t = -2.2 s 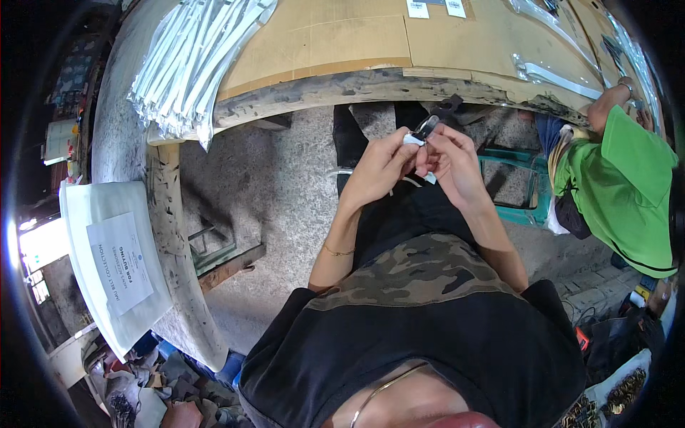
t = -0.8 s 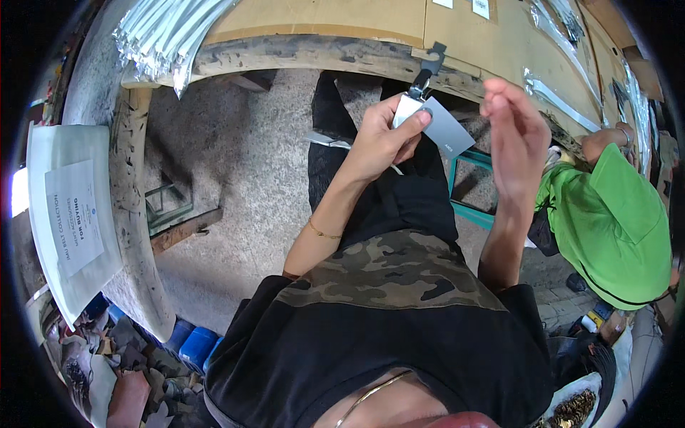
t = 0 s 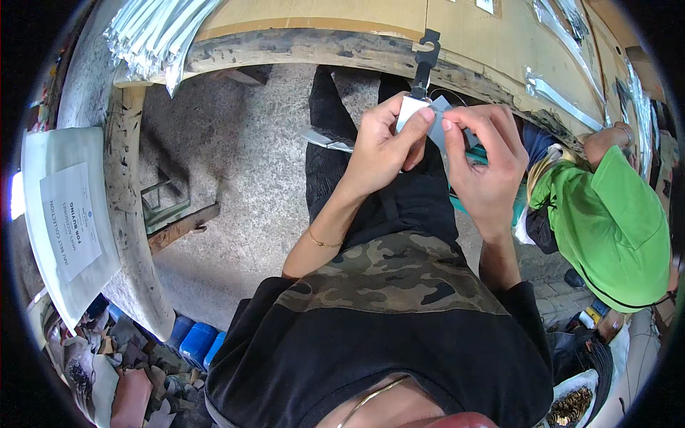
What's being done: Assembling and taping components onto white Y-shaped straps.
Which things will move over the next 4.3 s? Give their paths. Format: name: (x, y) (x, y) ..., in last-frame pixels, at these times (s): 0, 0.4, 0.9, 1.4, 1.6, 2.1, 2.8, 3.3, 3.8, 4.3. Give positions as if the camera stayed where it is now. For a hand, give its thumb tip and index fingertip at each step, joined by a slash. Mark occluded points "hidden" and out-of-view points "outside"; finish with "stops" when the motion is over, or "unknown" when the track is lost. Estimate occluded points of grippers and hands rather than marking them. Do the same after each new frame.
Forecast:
gray card tag: (440, 121) (433, 120) (430, 130) (434, 135) (434, 138) (438, 139) (440, 138) (439, 141) (444, 136) (432, 130)
left hand: (429, 111)/(429, 126) (431, 117)/(427, 122) (429, 116)/(424, 124) (433, 122)/(425, 127) (437, 127)/(428, 130) unknown
right hand: (453, 124)/(455, 117) (447, 126)/(451, 117) (451, 121)/(451, 110) (462, 118)/(460, 108) (464, 123)/(457, 110) (472, 125)/(460, 110) (476, 125)/(464, 104) (466, 128)/(458, 113) (457, 119)/(455, 110) (449, 108)/(453, 96)

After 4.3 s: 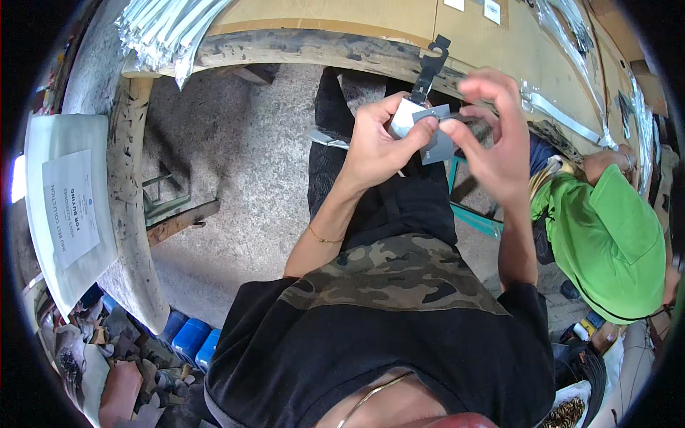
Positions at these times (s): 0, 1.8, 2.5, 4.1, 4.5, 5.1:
white Y-shaped strap in clear sleeve: (402, 118) (401, 123) (407, 127) (166, 127) hidden outside
gray card tag: (436, 135) (424, 90) (417, 102) (130, 20) hidden (402, 42)
left hand: (432, 123)/(429, 122) (433, 145)/(402, 73) (433, 134)/(417, 89) (325, 151)/(349, 166) unknown
right hand: (454, 114)/(458, 103) (450, 87)/(453, 71) (434, 98)/(430, 85) (82, 68)/(131, 63) unknown

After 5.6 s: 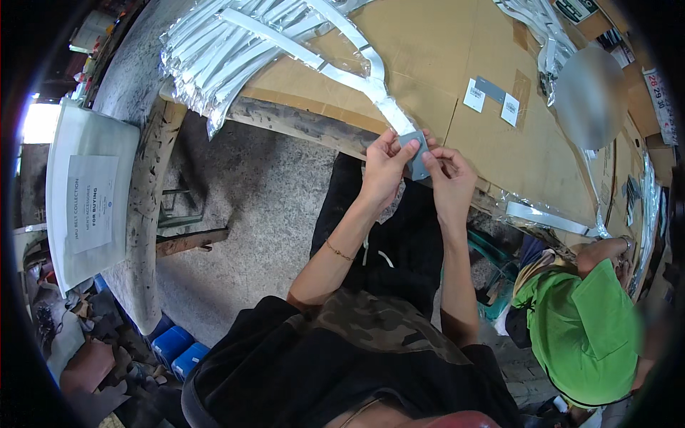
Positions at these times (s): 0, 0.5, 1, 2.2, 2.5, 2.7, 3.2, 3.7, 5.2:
white Y-shaped strap in clear sleeve: (376, 90) (374, 89) (389, 99) (396, 109) (395, 110) (397, 108) (401, 114) (405, 113) (411, 115)
gray card tag: (416, 155) (425, 163) (445, 175) (441, 187) (435, 184) (435, 182) (438, 179) (418, 183) (422, 194)
left hand: (412, 137)/(416, 128) (420, 154)/(429, 148) (434, 172)/(440, 173) (437, 179)/(443, 188) (427, 170)/(437, 175) (432, 173)/(440, 183) (438, 185)/(441, 183) (407, 182)/(419, 187) (411, 190)/(422, 194)
right hand: (425, 155)/(429, 155) (433, 165)/(436, 167) (458, 176)/(454, 179) (450, 192)/(451, 195) (446, 190)/(451, 195) (444, 188)/(450, 194) (450, 183)/(447, 182) (428, 175)/(427, 161) (434, 193)/(436, 188)

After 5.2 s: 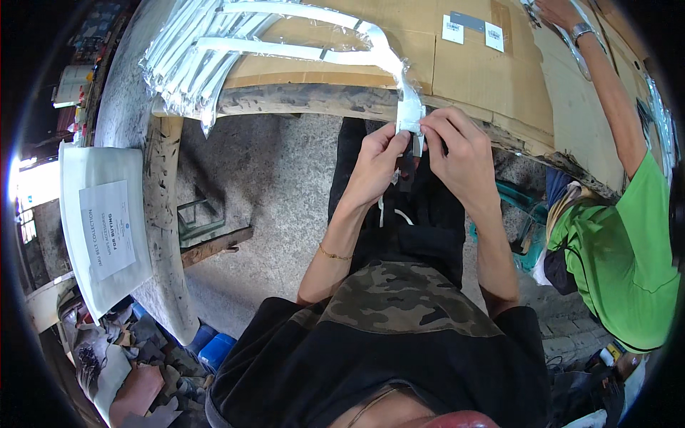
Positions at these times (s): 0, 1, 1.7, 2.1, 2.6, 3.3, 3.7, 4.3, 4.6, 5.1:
white Y-shaped strap in clear sleeve: (384, 58) (386, 64) (347, 55) (405, 77) (424, 49) outside outside hidden hidden hidden
gray card tag: (417, 134) (448, 115) (510, 37) (494, 11) outside hidden hidden hidden hidden hidden
left hand: (405, 133)/(420, 135) (436, 148)/(435, 115) (473, 44)/(469, 30) (485, 21)/(480, 12) outside unknown
right hand: (430, 130)/(430, 123) (452, 118)/(439, 117) (572, 50)/(549, 26) outside unknown

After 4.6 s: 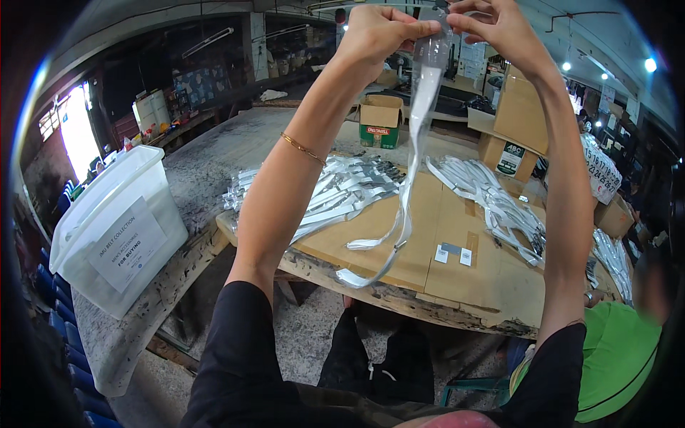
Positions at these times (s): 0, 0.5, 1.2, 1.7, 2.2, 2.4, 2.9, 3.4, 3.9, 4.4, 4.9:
white Y-shaped strap in clear sleeve: (408, 184) (418, 162) (424, 149) (422, 136) (428, 146) (421, 169) (391, 185) (445, 206) (433, 194) (408, 190) (413, 193)
gray card tag: (431, 37) (439, 26) (435, 20) (444, 15) (454, 20) (449, 53) (439, 97) (466, 100) (456, 107) (435, 113) (433, 106)
left hand: (436, 24)/(420, 36) (443, 14)/(429, 19) (444, 6)/(437, 12) (438, 26)/(442, 25) (453, 26)/(449, 29) (454, 26)/(456, 30) (462, 44)/(470, 60) (465, 42)/(479, 60) (467, 67)/(476, 89) (451, 77)/(455, 83) (445, 68)/(453, 77)
right hand: (454, 7)/(453, 4) (459, 5)/(456, 5) outside (459, 9)/outside outside (462, 17)/(461, 18) (470, 74)/(464, 81) (473, 53)/(477, 57) (468, 52)/(469, 55) (454, 55)/(458, 65) (448, 48)/(446, 47)

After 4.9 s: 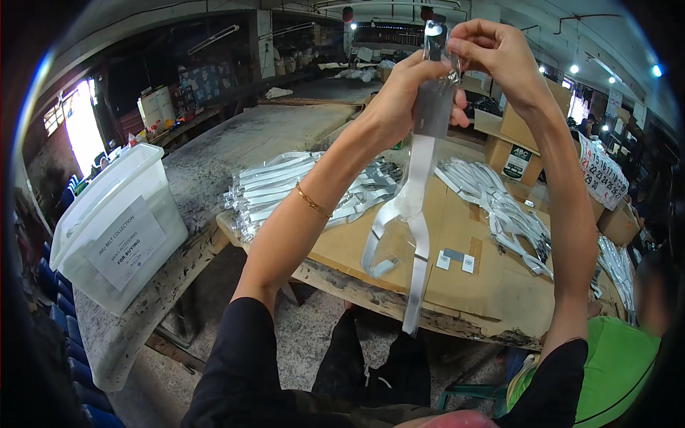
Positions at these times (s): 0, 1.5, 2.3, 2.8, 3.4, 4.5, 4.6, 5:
white Y-shaped strap in clear sleeve: (410, 201) (396, 210) (394, 227) stops
gray card tag: (433, 108) (422, 122) (420, 145) (413, 150) (413, 144) (415, 157) (416, 157) (418, 167)
left hand: (446, 67)/(455, 77) (419, 89)/(444, 116) (431, 112)/(441, 125) (423, 119)/(433, 113) (420, 142)/(433, 142) (423, 124)/(430, 152) (423, 124)/(431, 153) (428, 136)/(437, 170)
right hand: (449, 46)/(448, 45) (437, 76)/(438, 79) (436, 69)/(430, 60) (425, 78)/(424, 74) (431, 77)/(436, 69) (422, 85)/(430, 78) (422, 89)/(429, 83) (420, 102)/(430, 101)

